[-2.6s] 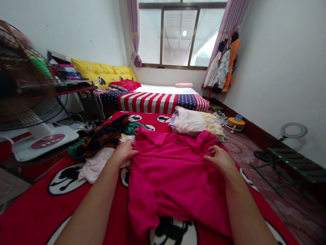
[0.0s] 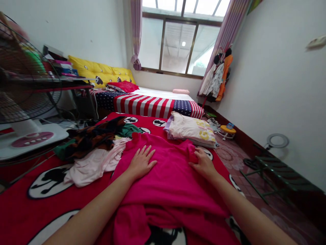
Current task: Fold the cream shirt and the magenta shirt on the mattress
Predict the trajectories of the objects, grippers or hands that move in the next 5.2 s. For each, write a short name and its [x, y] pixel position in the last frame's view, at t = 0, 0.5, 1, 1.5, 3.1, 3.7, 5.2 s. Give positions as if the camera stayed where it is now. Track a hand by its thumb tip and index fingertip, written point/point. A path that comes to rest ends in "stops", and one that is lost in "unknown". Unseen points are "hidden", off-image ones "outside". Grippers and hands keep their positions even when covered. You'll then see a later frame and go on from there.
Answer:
right hand: [190, 163]/[191, 158] [219, 152]/[221, 148] [173, 147]/[173, 144] [177, 141]/[175, 139] [194, 144]/[194, 141] [184, 151]/[183, 146] [163, 162]/[161, 153]

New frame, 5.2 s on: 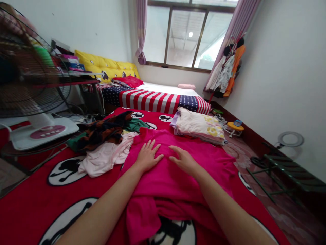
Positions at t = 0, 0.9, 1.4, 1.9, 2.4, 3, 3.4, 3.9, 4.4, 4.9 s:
left hand: [163, 155]/[160, 145] [140, 134]/[138, 126] [141, 120]/[138, 121] [145, 136]/[142, 133] [153, 142]/[154, 142] [127, 173]/[113, 181] [129, 171]/[127, 171] [133, 181]/[143, 166] [121, 184]/[125, 175] [135, 163]/[136, 161]
right hand: [171, 157]/[169, 148] [168, 155]/[166, 148] [168, 155]/[166, 148] [168, 155]/[166, 148] [168, 155]/[166, 148] [170, 153]/[167, 149] [160, 153]/[157, 149] [159, 151]/[156, 144] [156, 153]/[156, 143] [154, 127]/[154, 128]

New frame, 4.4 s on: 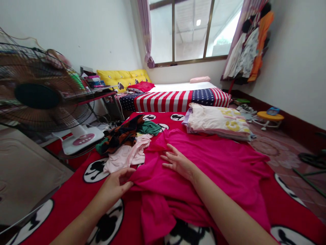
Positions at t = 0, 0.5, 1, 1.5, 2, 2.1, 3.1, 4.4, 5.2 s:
magenta shirt: [198, 181] [195, 183] [209, 182] [207, 178] [208, 177] [209, 176] [206, 170] [215, 182] [205, 185]
left hand: [135, 183]/[139, 175] [144, 164]/[145, 162] [189, 187]/[192, 190] [180, 155]/[188, 149] [192, 171]/[190, 155] [192, 171]/[191, 156] [195, 172]/[186, 153] [192, 172]/[191, 159] [188, 167]/[192, 159]
right hand: [166, 153]/[167, 143] [162, 127]/[162, 129] [192, 132]/[193, 131] [193, 142]/[195, 137] [203, 145]/[199, 142] [203, 145]/[200, 142] [174, 131]/[174, 127] [262, 152]/[264, 154] [259, 226]/[260, 221]

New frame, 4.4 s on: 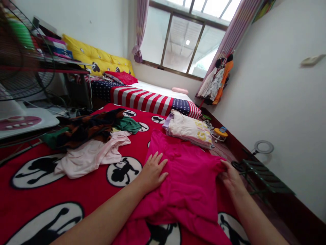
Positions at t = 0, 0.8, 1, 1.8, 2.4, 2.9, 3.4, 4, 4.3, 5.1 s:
magenta shirt: [183, 182] [176, 185] [175, 185] [175, 186] [175, 186] [174, 187] [170, 186] [168, 177] stops
left hand: [167, 173]/[167, 161] [164, 168]/[168, 161] [168, 166]/[174, 156] [177, 143]/[179, 141] [177, 144]/[179, 141] [175, 142]/[177, 140] [172, 152]/[173, 148] [172, 158]/[179, 152] [174, 156]/[177, 148] [158, 148]/[163, 141]
right hand: [219, 158]/[219, 160] [211, 215]/[212, 211] [210, 216]/[210, 211] [208, 213]/[206, 210] [210, 206]/[211, 200] [216, 230]/[212, 232] outside [189, 152]/[189, 148] [189, 145]/[189, 146] [190, 141]/[189, 143]

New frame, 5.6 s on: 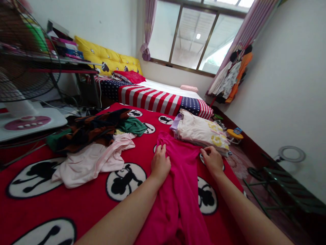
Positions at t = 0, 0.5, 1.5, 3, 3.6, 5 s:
magenta shirt: [176, 189] [175, 194] [176, 212] [186, 205] [195, 207] [191, 207]
left hand: [167, 157]/[165, 144] [166, 157]/[167, 145] [125, 233]/[150, 219] [157, 181]/[155, 184] [177, 179]/[180, 179] [170, 243]/[161, 234]
right hand: [202, 148]/[203, 151] [198, 168]/[198, 166] outside/[192, 244] [212, 197]/[209, 196] [204, 170]/[201, 164] [196, 157]/[200, 140]

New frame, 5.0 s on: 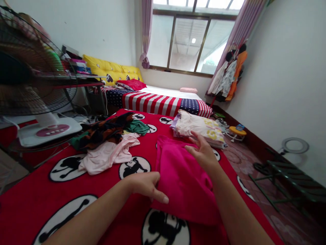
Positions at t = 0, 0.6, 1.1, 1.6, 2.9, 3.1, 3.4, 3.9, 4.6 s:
magenta shirt: [184, 180] [182, 181] [182, 183] [184, 180] [179, 173] [179, 173] [181, 172] [178, 176] [174, 187]
left hand: [169, 204]/[163, 203] [166, 174]/[163, 176] [204, 169]/[195, 160] [192, 135]/[188, 136] [168, 137]/[164, 137] [167, 139]/[162, 135] [162, 166]/[159, 158] [147, 203]/[149, 204] [162, 148]/[160, 147]
right hand: [189, 144]/[192, 132] [206, 174]/[208, 176] [214, 165]/[212, 165] [211, 160]/[207, 161] [196, 150]/[195, 140] [196, 155]/[197, 145] [206, 195]/[204, 176] [202, 211]/[201, 216] [197, 160]/[193, 156]

